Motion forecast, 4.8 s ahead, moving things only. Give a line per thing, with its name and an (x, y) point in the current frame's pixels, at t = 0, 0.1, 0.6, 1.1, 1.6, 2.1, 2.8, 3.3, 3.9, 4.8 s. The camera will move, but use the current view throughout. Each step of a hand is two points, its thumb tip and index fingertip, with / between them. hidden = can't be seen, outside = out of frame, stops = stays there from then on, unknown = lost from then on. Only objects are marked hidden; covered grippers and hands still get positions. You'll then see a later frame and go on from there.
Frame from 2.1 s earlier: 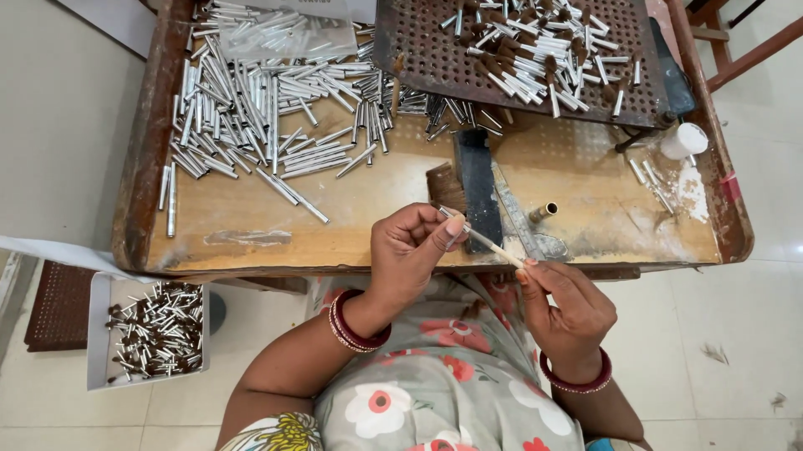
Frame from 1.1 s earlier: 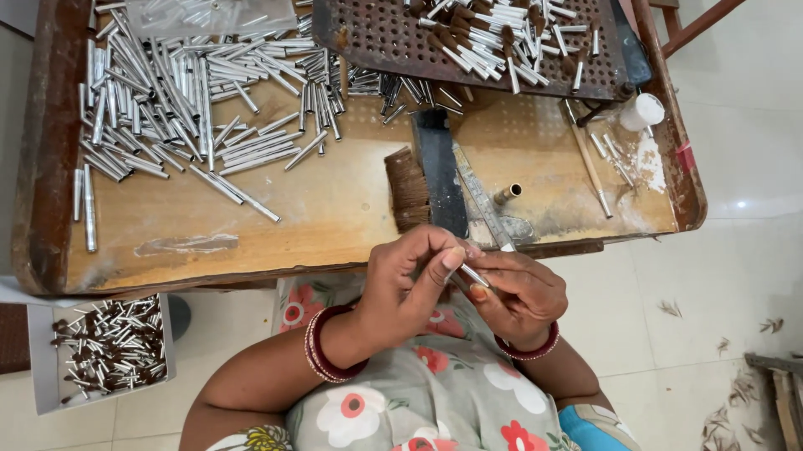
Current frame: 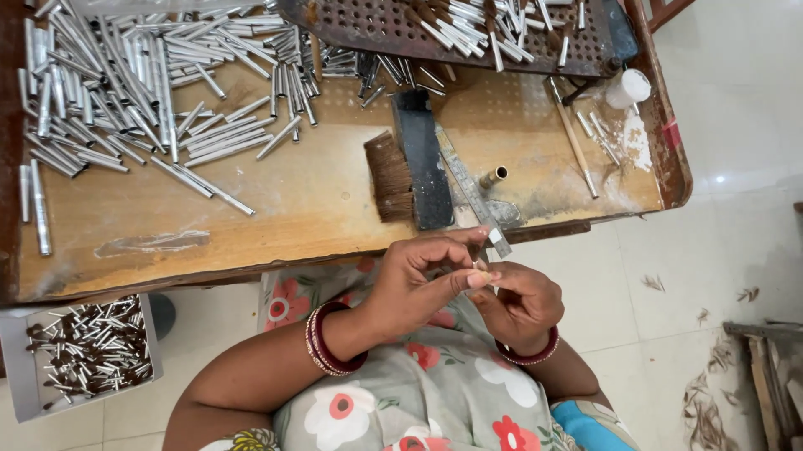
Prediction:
silver ferrule with brown bristles: (488, 276) (493, 258) (508, 270) (527, 208) hidden hidden hidden hidden hidden hidden
small brass tube: (493, 178) (493, 178) (493, 178) (493, 178) (493, 178) (493, 178) (494, 122) (512, 140) hidden hidden
left hand: (475, 280)/(472, 283) (477, 282)/(475, 268) (459, 306)/(457, 280) (471, 309)/(466, 287) (405, 234)/(408, 173) (371, 199)/(350, 138) (363, 185)/(347, 163) (365, 182)/(351, 160) (360, 192)/(377, 149) (374, 217)/(363, 172)
right hand: (476, 289)/(498, 275) (498, 274)/(511, 264) (525, 289)/(519, 276) (544, 218)/(550, 203) (466, 205)/(468, 186) (493, 192)/(529, 157) (495, 134)/(499, 123) (512, 139)/(523, 124) (475, 223)/(479, 173) (400, 214)/(402, 211)

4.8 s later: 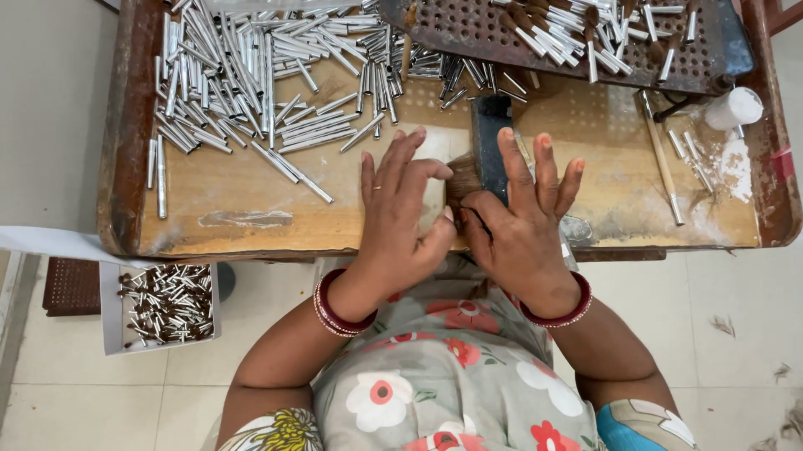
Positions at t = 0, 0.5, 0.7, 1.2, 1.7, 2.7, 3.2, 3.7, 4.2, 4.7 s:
small brass tube: hidden (571, 176) (571, 176) (571, 176) (571, 176) (571, 176) (571, 176) (571, 176) (571, 176) (588, 178)
tuft of brown bristles: (462, 219) (471, 215) (504, 221) (522, 239) (531, 231) (506, 242) (597, 172) (589, 181) (582, 176) (586, 174)
left hand: (443, 207)/(440, 162) (460, 222)/(458, 204) (467, 224)/(458, 201) (522, 240)/(512, 245) (524, 245)/(512, 243) (489, 230)/(483, 242) (577, 194)/(574, 133) (551, 194)/(602, 133) (521, 183)/(517, 117) (454, 167)/(435, 162)
right hand: (467, 207)/(469, 205) (484, 204)/(489, 202) (516, 226)/(523, 218) (521, 246)/(528, 235) (560, 246)/(557, 229) (498, 267)/(502, 223) (613, 170)/(610, 166) (584, 180)/(586, 174) (551, 223)/(611, 149) (566, 182)/(585, 172)

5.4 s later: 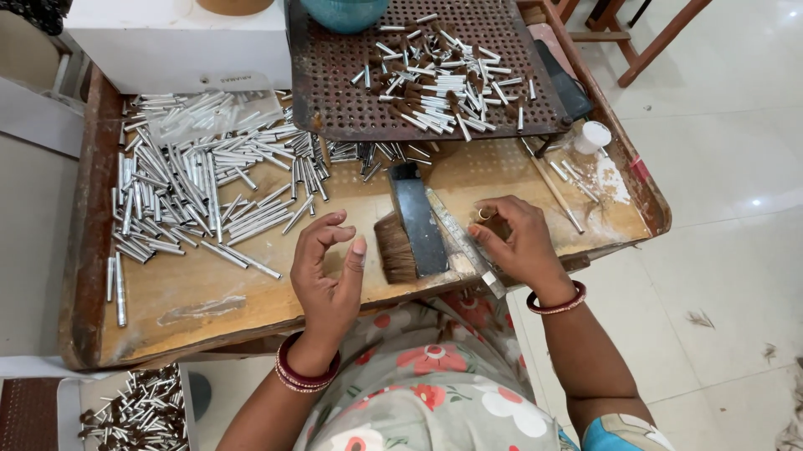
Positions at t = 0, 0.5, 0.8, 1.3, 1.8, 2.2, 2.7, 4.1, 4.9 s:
small brass tube: (484, 214) (483, 216) (479, 213) (480, 212) (462, 219) stops
tuft of brown bristles: (484, 212) (485, 214) (482, 211) (483, 209) (480, 216) (487, 239) (474, 272) (478, 278) (460, 287)
silver metal ferrule: hidden hidden hidden hidden hidden hidden hidden (384, 211) (444, 290)
left hand: (360, 241)/(348, 233) (353, 239)/(354, 255) (357, 239)/(348, 233) (358, 241)/(349, 235) (360, 243)/(350, 237) (434, 255)/(425, 231) (457, 269)/(458, 280) (366, 226)/(377, 203) (433, 290)/(429, 277)
right hand: (471, 226)/(483, 214) (467, 225)/(483, 216) (466, 224)/(481, 215) (464, 222)/(481, 216) (477, 210)/(483, 209) (506, 235)/(500, 235) (483, 278)/(482, 256) (488, 273)/(492, 264) (471, 282)/(466, 277)

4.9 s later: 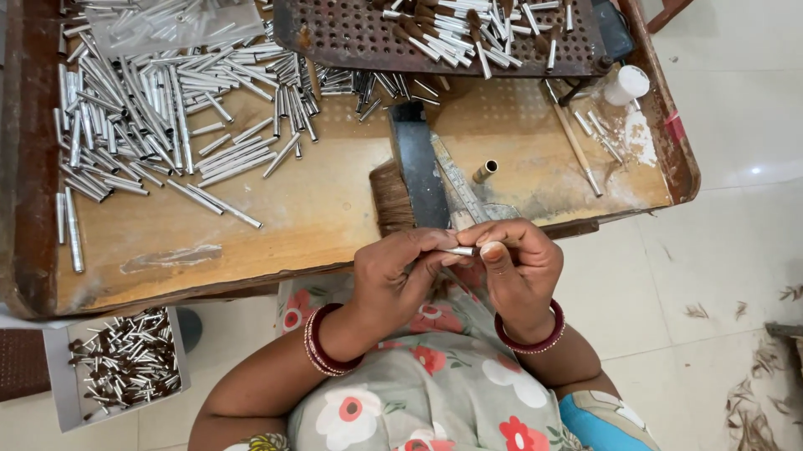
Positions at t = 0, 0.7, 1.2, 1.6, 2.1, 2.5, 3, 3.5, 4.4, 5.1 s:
wooden-handled metal rod tool: (573, 139) (573, 139) (573, 139) (573, 139) (573, 139) (582, 139) (474, 242) (512, 205) (534, 143) (534, 143)
silver metal ferrule: (457, 251) (449, 259) (435, 258) (440, 261) (336, 155) stops
silver metal ferrule: hidden hidden (455, 258) (459, 261) (451, 223) (402, 213) (394, 206) (396, 210) (461, 277) (486, 274)
left hand: (448, 253)/(446, 239) (442, 263)/(439, 249) (444, 262)/(444, 255) (447, 267)/(451, 260) (410, 232)/(411, 211) (402, 220)/(403, 213) (391, 215)/(395, 202) (406, 222)/(401, 223) (437, 256)/(446, 259) (480, 283)/(473, 269)
right hand: (492, 248)/(485, 241) (453, 282)/(470, 240) (482, 317)/(481, 229) (476, 313)/(473, 233) (464, 234)/(472, 223) (581, 145)/(600, 139) (494, 245)/(505, 241) (521, 217)/(524, 212) (470, 293)/(472, 272) (487, 285)/(504, 273)

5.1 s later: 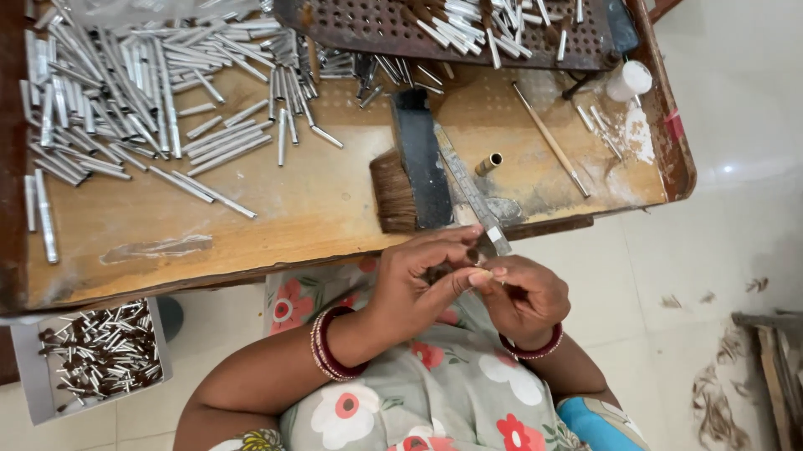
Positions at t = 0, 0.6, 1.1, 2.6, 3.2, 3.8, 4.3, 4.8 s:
silver metal ferrule: (486, 269) (514, 272) (540, 138) hidden hidden hidden hidden hidden
tuft of brown bristles: hidden hidden hidden (418, 225) (460, 240) (492, 238) (507, 165) (500, 174)
left hand: (481, 278)/(473, 264) (469, 308)/(464, 280) (408, 227)/(405, 217) (402, 229)/(399, 219) (456, 243)/(451, 247) (477, 231)/(472, 239) (497, 179)/(504, 110) (479, 185)/(502, 125)
right hand: (486, 280)/(503, 268) (528, 284)/(523, 275) (551, 152)/(552, 137) (429, 209)/(436, 206) (458, 248)/(467, 229) (482, 253)/(486, 219) (521, 157)/(518, 156) (502, 172)/(504, 169)

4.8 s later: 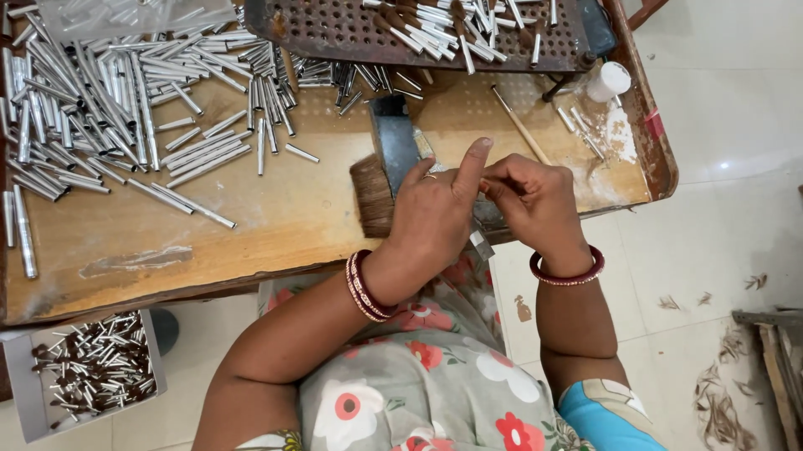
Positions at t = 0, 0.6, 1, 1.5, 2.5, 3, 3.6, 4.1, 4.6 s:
tuft of brown bristles: (483, 184) (490, 180) (495, 185) (492, 180) (496, 214) (483, 233) (474, 244) (454, 253) (487, 236)
left hand: (462, 195)/(482, 137) (383, 192)/(365, 179) (359, 194)/(347, 204) (354, 194)/(338, 192) (458, 224)/(456, 194) (474, 231)/(469, 239) (451, 244)/(448, 251) (437, 244)/(433, 236) (330, 163)/(340, 138)
right hand: (484, 182)/(487, 179) (471, 193)/(487, 173) (470, 194)/(485, 180) (469, 190)/(489, 184) (527, 212)/(518, 207) (490, 245)/(488, 224) (465, 274)/(475, 221) (470, 246)/(476, 240) (498, 237)/(500, 226)

